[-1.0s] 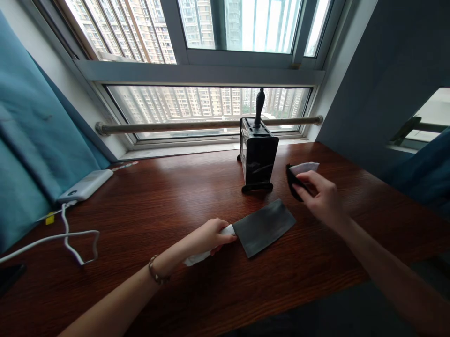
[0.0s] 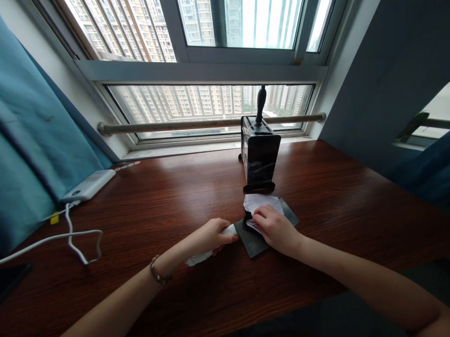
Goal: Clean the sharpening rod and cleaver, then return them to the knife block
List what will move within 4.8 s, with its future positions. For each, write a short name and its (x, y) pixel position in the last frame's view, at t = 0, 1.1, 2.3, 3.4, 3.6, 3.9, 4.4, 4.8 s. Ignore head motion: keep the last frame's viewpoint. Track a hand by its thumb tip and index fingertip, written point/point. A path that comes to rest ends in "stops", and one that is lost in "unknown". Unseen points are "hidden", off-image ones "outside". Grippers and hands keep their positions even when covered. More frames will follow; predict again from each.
cleaver with white-wrapped handle: (252, 239) (254, 245) (254, 232) (254, 247) (253, 245) (253, 236) (252, 246) (253, 248)
black and white cleaning cloth: (261, 209) (252, 214) (298, 201) (251, 214) (255, 210) (267, 201) (256, 211) (254, 214)
right hand: (256, 225)/(254, 227) (253, 238)/(241, 232) (285, 204)/(283, 207) (250, 241)/(240, 230) (252, 233)/(243, 222) (262, 214)/(259, 208) (253, 236)/(244, 232) (253, 244)/(239, 234)

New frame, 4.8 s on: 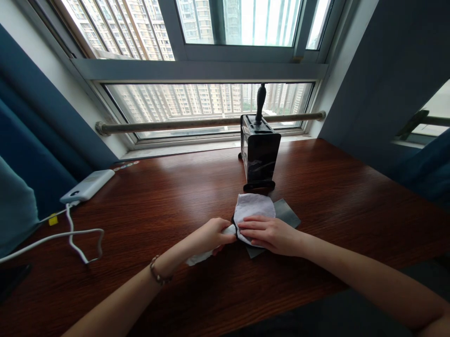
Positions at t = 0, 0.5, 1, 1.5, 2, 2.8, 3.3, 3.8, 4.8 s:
cleaver with white-wrapped handle: (253, 247) (253, 243) (253, 235) (253, 232) (254, 233) (253, 233) (254, 232) (251, 244) (250, 245)
black and white cleaning cloth: (254, 213) (258, 208) (268, 202) (281, 194) (293, 189) (286, 206) (313, 209) (270, 213) (265, 214)
right hand: (253, 243)/(239, 233) (253, 233)/(242, 225) (260, 218)/(259, 222) (287, 202)/(284, 208) (292, 193)/(291, 197) (266, 214)/(267, 216) (294, 195)/(290, 196) (255, 247)/(244, 229) (250, 265)/(240, 228)

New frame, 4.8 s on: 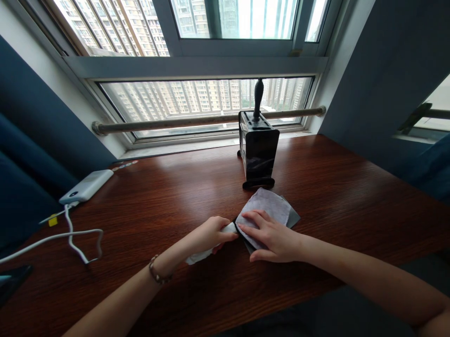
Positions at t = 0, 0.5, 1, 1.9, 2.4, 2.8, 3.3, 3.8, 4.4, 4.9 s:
cleaver with white-wrapped handle: (250, 243) (241, 228) (254, 231) (254, 231) (253, 230) (254, 231) (251, 238) (253, 243) (255, 238) (256, 235)
black and white cleaning cloth: (264, 212) (266, 217) (290, 202) (301, 194) (295, 191) (295, 190) (261, 201) (253, 207) (269, 202) (290, 195)
right hand: (250, 264)/(239, 226) (252, 249)/(250, 247) (283, 214)/(286, 217) (285, 196)/(288, 201) (277, 193)/(277, 193) (278, 189)/(279, 193) (255, 227)/(242, 217) (247, 229)/(233, 224) (257, 217)/(255, 222) (287, 203)/(286, 206)

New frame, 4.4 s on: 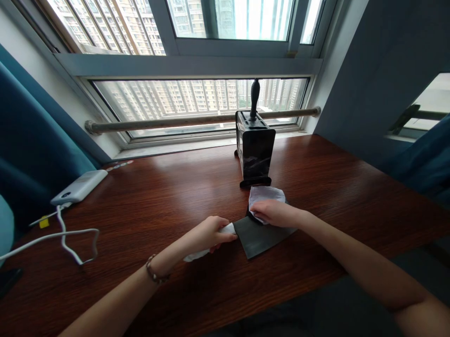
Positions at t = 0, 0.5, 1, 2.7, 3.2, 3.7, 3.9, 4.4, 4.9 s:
cleaver with white-wrapped handle: (252, 235) (253, 232) (252, 224) (252, 199) (254, 199) (252, 198) (253, 199) (250, 194) (253, 188)
black and white cleaning cloth: (266, 200) (286, 193) (301, 198) (282, 192) (284, 191) (286, 188) (282, 194) (267, 216) (263, 222)
left hand: (239, 237)/(229, 240) (238, 236)/(229, 240) (236, 229)/(225, 236) (237, 225)/(230, 231) (238, 224)/(233, 230) (239, 224)/(232, 230) (240, 225)/(233, 230) (238, 220)/(231, 226) (242, 225)/(235, 222)
right hand: (254, 214)/(252, 220) (283, 201)/(282, 204) (285, 193)/(283, 194) (283, 177)/(278, 177) (285, 177)/(280, 178) (291, 170)/(286, 170) (282, 177)/(279, 178) (259, 209)/(258, 209) (260, 214)/(259, 213)

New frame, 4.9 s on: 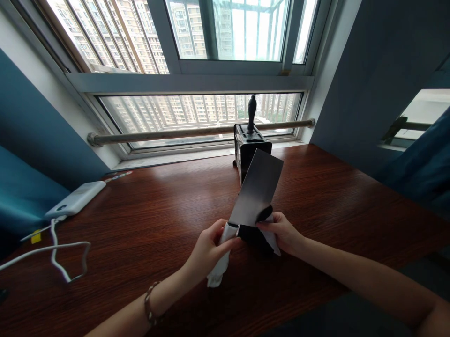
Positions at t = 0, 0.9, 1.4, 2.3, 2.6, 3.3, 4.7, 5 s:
cleaver with white-wrapped handle: (252, 200) (254, 200) (254, 198) (249, 206) (250, 206) (244, 206) (254, 218) (252, 222)
black and white cleaning cloth: (262, 235) (264, 241) (264, 238) (265, 248) (262, 246) (261, 245) (300, 177) (291, 184)
left hand: (241, 238)/(234, 236) (231, 229)/(228, 237) (230, 227)/(231, 230) (232, 252)/(236, 264) (237, 239)/(228, 259) (233, 231)/(228, 252) (234, 244)/(224, 244) (237, 244)/(224, 243)
right hand: (259, 226)/(258, 225) (261, 229)/(260, 226) (262, 225)/(263, 224) (258, 236)/(257, 232) (259, 230)/(258, 227) (257, 229)/(255, 225) (309, 166)/(310, 165) (303, 178)/(301, 195)

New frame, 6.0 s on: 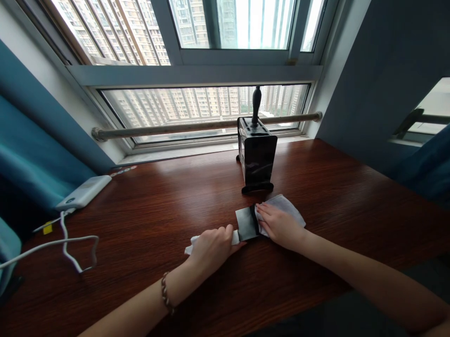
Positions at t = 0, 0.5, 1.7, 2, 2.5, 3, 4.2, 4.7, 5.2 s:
black and white cleaning cloth: (280, 213) (302, 217) (277, 214) (298, 213) (268, 225) (285, 214) (275, 207) (291, 202) (263, 219)
right hand: (261, 221)/(256, 209) (278, 210)/(281, 205) (278, 229)/(273, 233) (299, 220)/(291, 218) (262, 233)/(258, 230) (279, 216)/(275, 214) (262, 219)/(257, 215) (288, 198)/(288, 202) (260, 232)/(257, 229)

